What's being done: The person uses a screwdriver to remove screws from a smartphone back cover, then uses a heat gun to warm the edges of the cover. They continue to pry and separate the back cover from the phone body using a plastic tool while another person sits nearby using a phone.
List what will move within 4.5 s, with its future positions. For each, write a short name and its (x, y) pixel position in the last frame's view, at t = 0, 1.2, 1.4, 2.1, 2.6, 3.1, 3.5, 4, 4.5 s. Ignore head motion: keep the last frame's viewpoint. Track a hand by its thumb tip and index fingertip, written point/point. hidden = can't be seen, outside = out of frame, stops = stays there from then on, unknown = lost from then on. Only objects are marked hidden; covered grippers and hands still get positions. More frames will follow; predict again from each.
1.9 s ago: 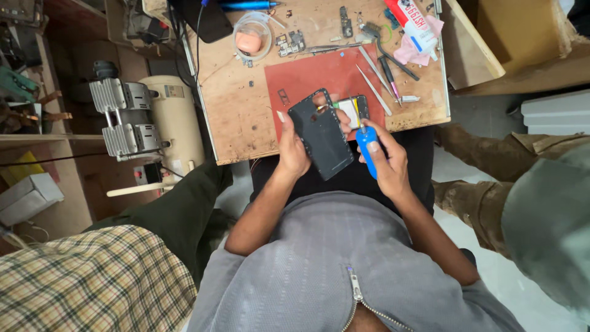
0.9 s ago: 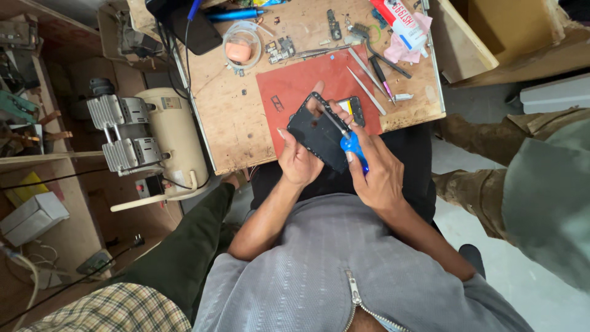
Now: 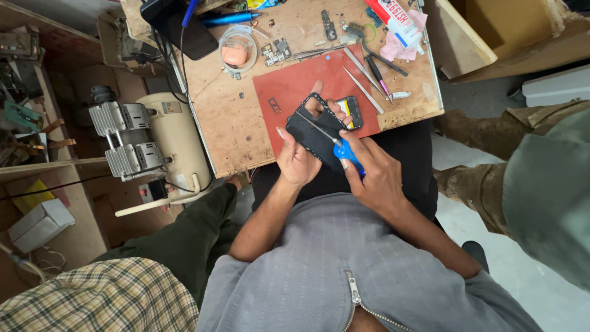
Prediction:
blue electric screwdriver tool: (343, 149) (337, 159) (339, 158) (341, 160) stops
left hand: (275, 131)/(320, 87) (276, 129)/(324, 88) (277, 129)/(325, 87) (278, 129)/(323, 87) (275, 128)/(329, 87) (279, 124)/(332, 92) stops
right hand: (344, 159)/(345, 131) (340, 169)/(339, 141) (341, 169)/(340, 139) (342, 171)/(341, 142) stops

